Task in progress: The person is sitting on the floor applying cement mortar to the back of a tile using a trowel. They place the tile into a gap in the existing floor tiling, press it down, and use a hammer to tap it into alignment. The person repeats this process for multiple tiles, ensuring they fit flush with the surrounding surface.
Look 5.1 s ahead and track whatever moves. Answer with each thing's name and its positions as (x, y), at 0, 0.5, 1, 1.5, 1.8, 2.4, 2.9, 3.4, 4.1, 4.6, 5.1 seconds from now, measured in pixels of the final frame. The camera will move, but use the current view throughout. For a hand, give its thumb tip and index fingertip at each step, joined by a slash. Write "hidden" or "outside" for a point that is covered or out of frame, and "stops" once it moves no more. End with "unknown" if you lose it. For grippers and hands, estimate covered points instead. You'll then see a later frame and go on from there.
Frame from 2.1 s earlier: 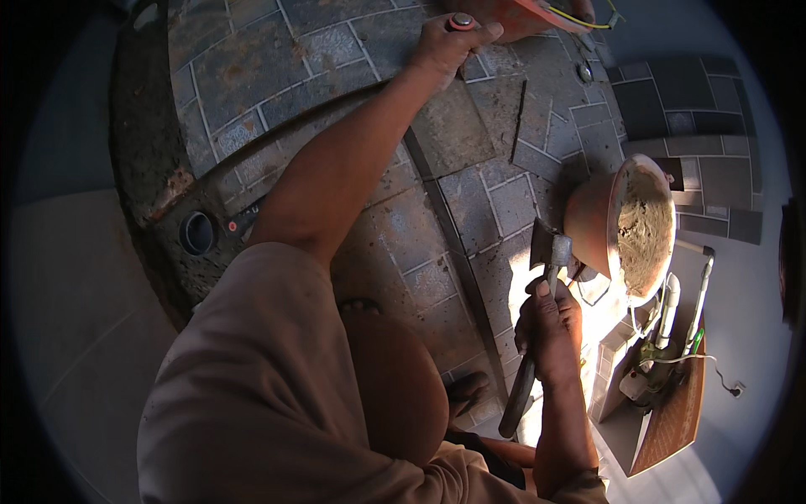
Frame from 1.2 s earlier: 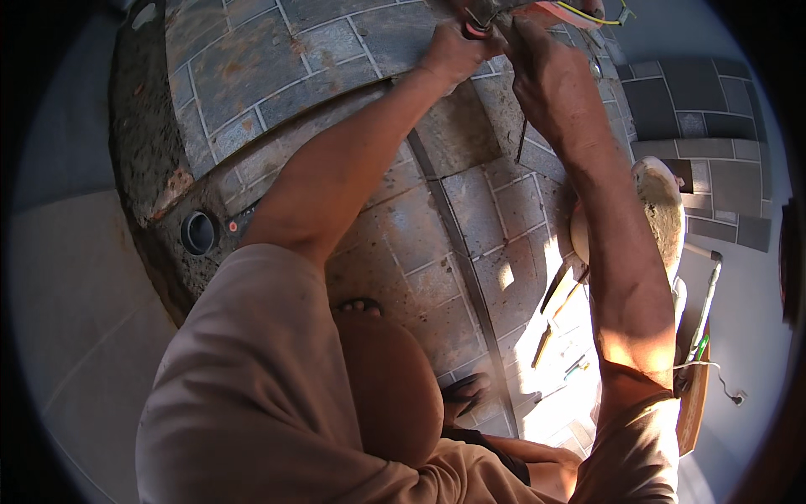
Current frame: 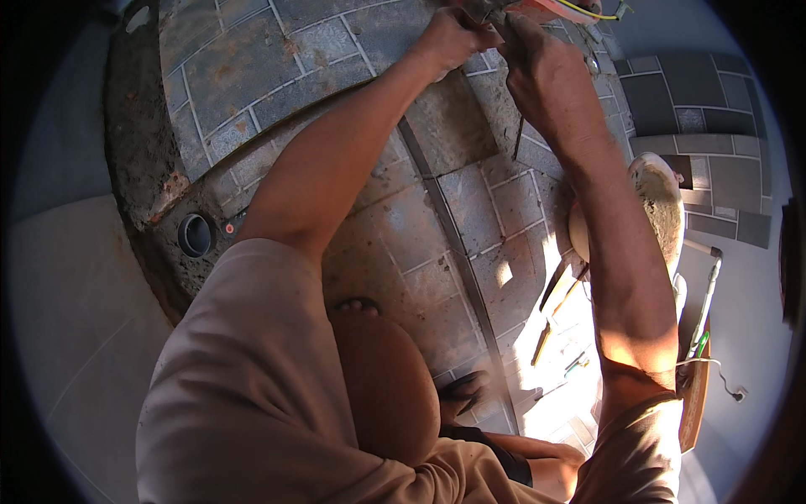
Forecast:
mortar-stained hatchet with wooden handle: (496, 15) (506, 10) (509, 39) (527, 29) (507, 48) (529, 66) (538, 83) (574, 96) (590, 84) (585, 115) (559, 118)
red-handled chisel: hidden (464, 23) (478, 42) (476, 43) (477, 54) (494, 70) (497, 82) (504, 89) (509, 97) (515, 95) (516, 94)
left hand: (494, 35)/(489, 28) (488, 47)/(485, 41) (521, 63)/(496, 60) (517, 63)/(492, 60) (520, 69)/(495, 70) (534, 91)/(514, 87) (537, 106)/(513, 98) (543, 112)/(517, 106) (542, 126)/(519, 118) (549, 125)/(526, 115) (558, 136)/(531, 130)
right hand: (511, 34)/(505, 19) (506, 40)/(510, 13) (524, 58)/(530, 30) (530, 68)/(538, 37) (519, 93)/(523, 65) (539, 106)/(543, 75) (550, 125)/(552, 91) (573, 135)/(586, 100) (583, 136)/(604, 96) (573, 160)/(590, 128) (566, 152)/(576, 125)

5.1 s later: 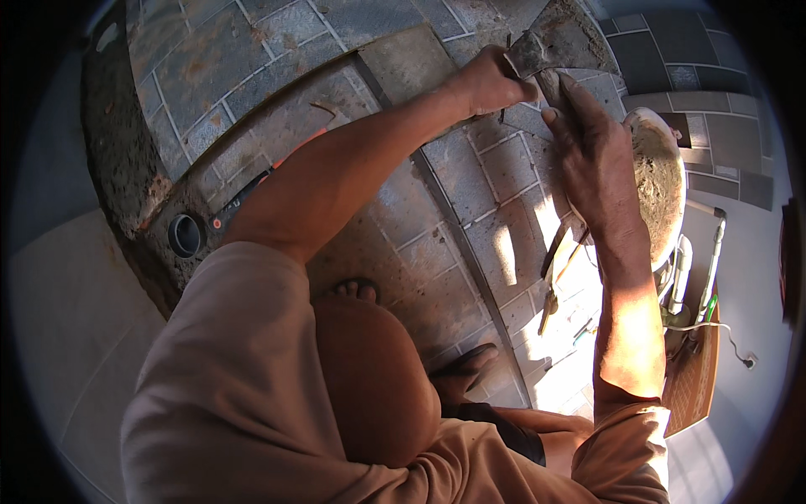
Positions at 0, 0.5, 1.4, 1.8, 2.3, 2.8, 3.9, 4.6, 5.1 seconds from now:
mortar-stained hatchet with wooden handle: (545, 74) (547, 53) (530, 14) (521, 43) (572, 206) (532, 214) (508, 175) (491, 164) (505, 151)
red-handled chisel: (499, 55) (501, 54) (488, 36) (504, 96) (515, 170) (511, 160) (495, 136) (485, 111) (476, 101)
left hand: (547, 96)/(519, 92) (534, 76)/(511, 73) (517, 66)/(495, 63) (527, 71)/(507, 68) (525, 171)/(516, 160) (511, 158)/(511, 150) (500, 133)/(496, 126) (492, 114)/(490, 109) (480, 98)/(481, 91)
right hand: (557, 109)/(565, 81) (550, 90)/(560, 66) (528, 52)/(540, 25) (525, 79)/(536, 58) (563, 214)/(548, 208) (525, 212)/(508, 213) (508, 183)/(496, 181) (481, 167)/(473, 171) (489, 150)/(478, 149)

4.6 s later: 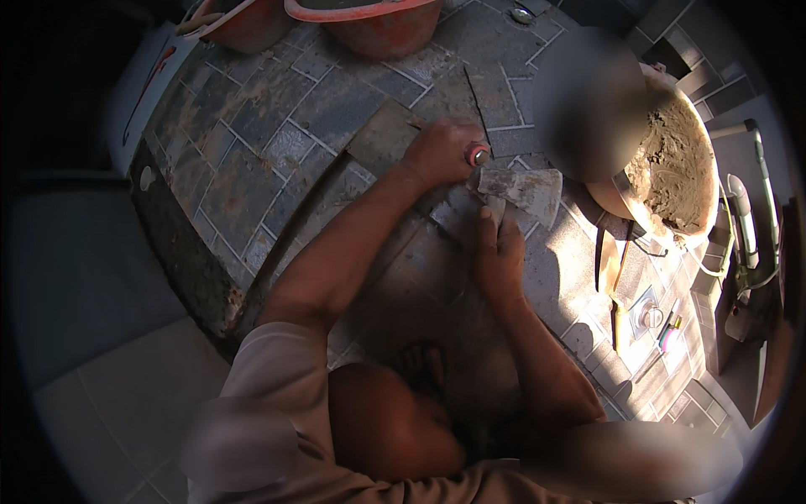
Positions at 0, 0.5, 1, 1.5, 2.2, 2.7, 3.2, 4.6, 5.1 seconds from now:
mortar-stained hatchet with wooden handle: (496, 204) (505, 185) (502, 185) (508, 172) (482, 103) (447, 111) (484, 141) (521, 184) (543, 180)
red-handled chisel: (476, 155) (466, 148) (462, 140) (453, 127) (449, 113) (435, 114) (459, 132) (399, 107) (389, 147)
left hand: (483, 155)/(479, 150) (468, 143)/(466, 137) (457, 139)/(455, 133) (456, 123)/(446, 118) (446, 119)/(443, 111) (433, 116)/(430, 110) (456, 134)/(450, 125) (406, 109)/(388, 108) (390, 157)/(382, 132)
right hand: (485, 212)/(485, 216) (487, 193)/(482, 194) (478, 193)/(474, 197) (497, 178)/(492, 188) (466, 128)/(471, 129) (440, 128)/(455, 143) (461, 158)/(467, 163) (516, 198)/(527, 193) (537, 191)/(550, 171)

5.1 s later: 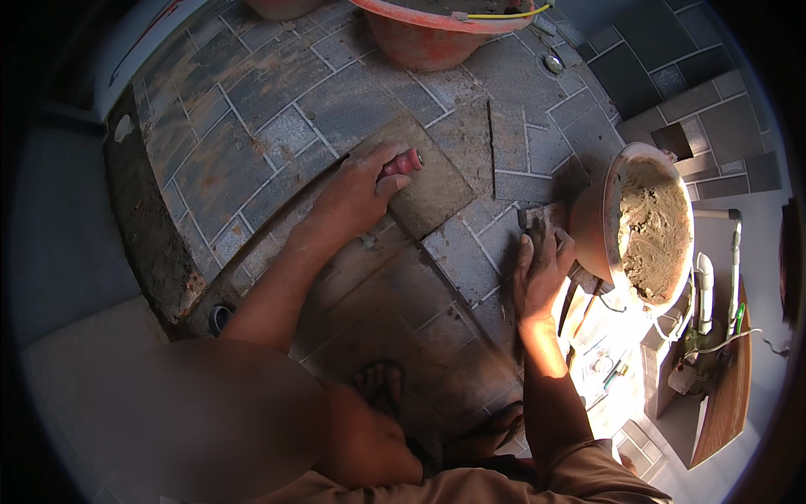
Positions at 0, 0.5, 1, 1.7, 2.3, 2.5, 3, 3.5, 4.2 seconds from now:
red-handled chisel: (399, 164) (267, 124) (273, 123) (270, 124) (272, 121) (270, 123) (260, 123) (257, 125) (252, 136)
left hand: (399, 175)/(395, 146) (273, 132)/(265, 119) (275, 134)/(268, 122) (276, 134)/(264, 118) (276, 130)/(266, 116) (275, 131)/(265, 117) (260, 134)/(254, 117) (256, 138)/(249, 115) (418, 167)/(412, 144)
right hand: (529, 238)/(546, 222) (409, 189)/(441, 161) (396, 169)/(422, 141) (391, 167)/(388, 128) (380, 206)/(370, 176) (375, 253)/(379, 213) (424, 255)/(422, 221) (362, 244)/(355, 203) (501, 163)/(554, 153)

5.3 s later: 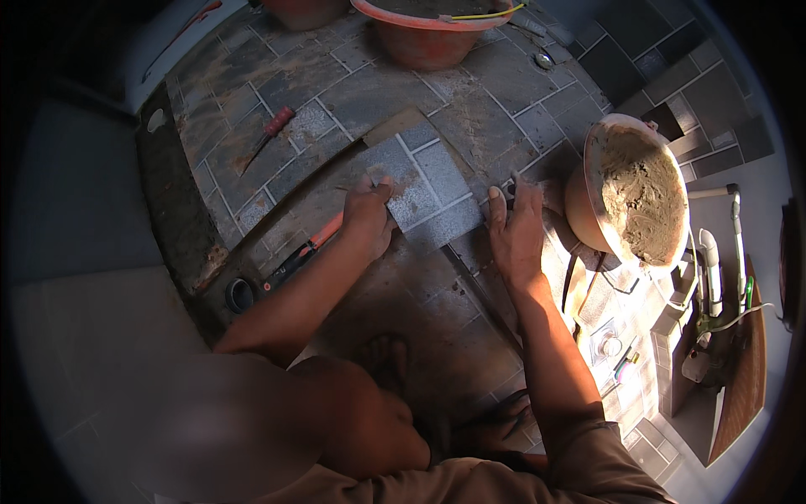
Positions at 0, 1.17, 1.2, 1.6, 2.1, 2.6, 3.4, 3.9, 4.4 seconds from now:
cut grey patterned tile: (422, 186) (416, 148) (417, 149) (416, 149) (417, 148) (419, 144) (419, 153) (415, 160) (420, 162)
left hand: (390, 177)/(394, 170) (390, 154)/(385, 162) (390, 154)/(385, 163) (393, 155)/(382, 164) (407, 166)/(390, 172) (401, 155)/(386, 163) (405, 168)/(396, 178) (376, 171)/(377, 171) (383, 171)/(369, 150)
right hand: (486, 197)/(508, 177) (464, 184)/(481, 176) (464, 183)/(482, 175) (464, 183)/(485, 180) (463, 182)/(485, 185) (437, 138)/(451, 112) (381, 112)/(379, 79) (390, 124)/(401, 94) (419, 212)/(445, 168)

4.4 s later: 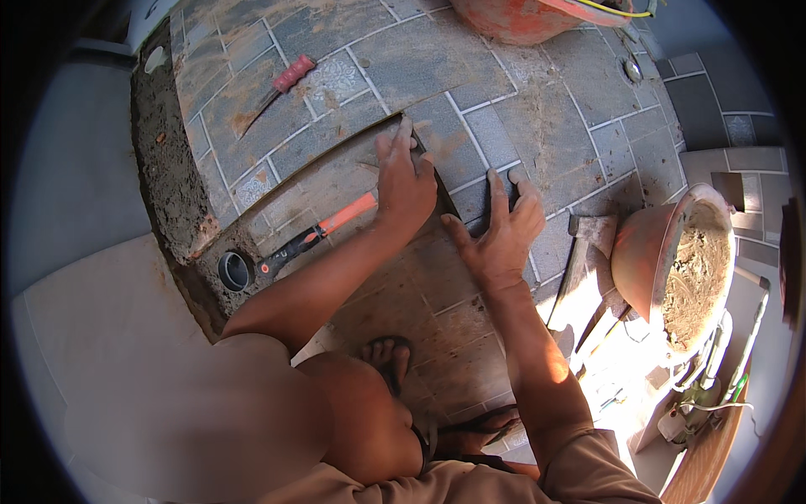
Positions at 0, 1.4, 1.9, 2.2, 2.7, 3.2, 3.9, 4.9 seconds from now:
mortar-stained hatchet with wooden handle: (583, 246) (583, 246) (580, 243) (578, 241) (540, 260) (553, 254) (432, 181) (436, 153)
cut grey patterned tile: (467, 154) (463, 236) (398, 323) (412, 299) (445, 323) stops
left hand: (420, 156)/(406, 125) (450, 170)/(510, 190) (402, 276)/(431, 284) (412, 279)/(421, 269) (442, 305)/(439, 294) (374, 205)/(360, 190) (377, 163)/(405, 152) (381, 159)/(405, 151)
right hand: (454, 217)/(498, 173) (536, 274)/(569, 248) (559, 273)/(589, 252) (560, 273)/(587, 252) (526, 276)/(517, 285) (535, 284)/(549, 264) (446, 207)/(450, 175) (452, 184)/(455, 150)

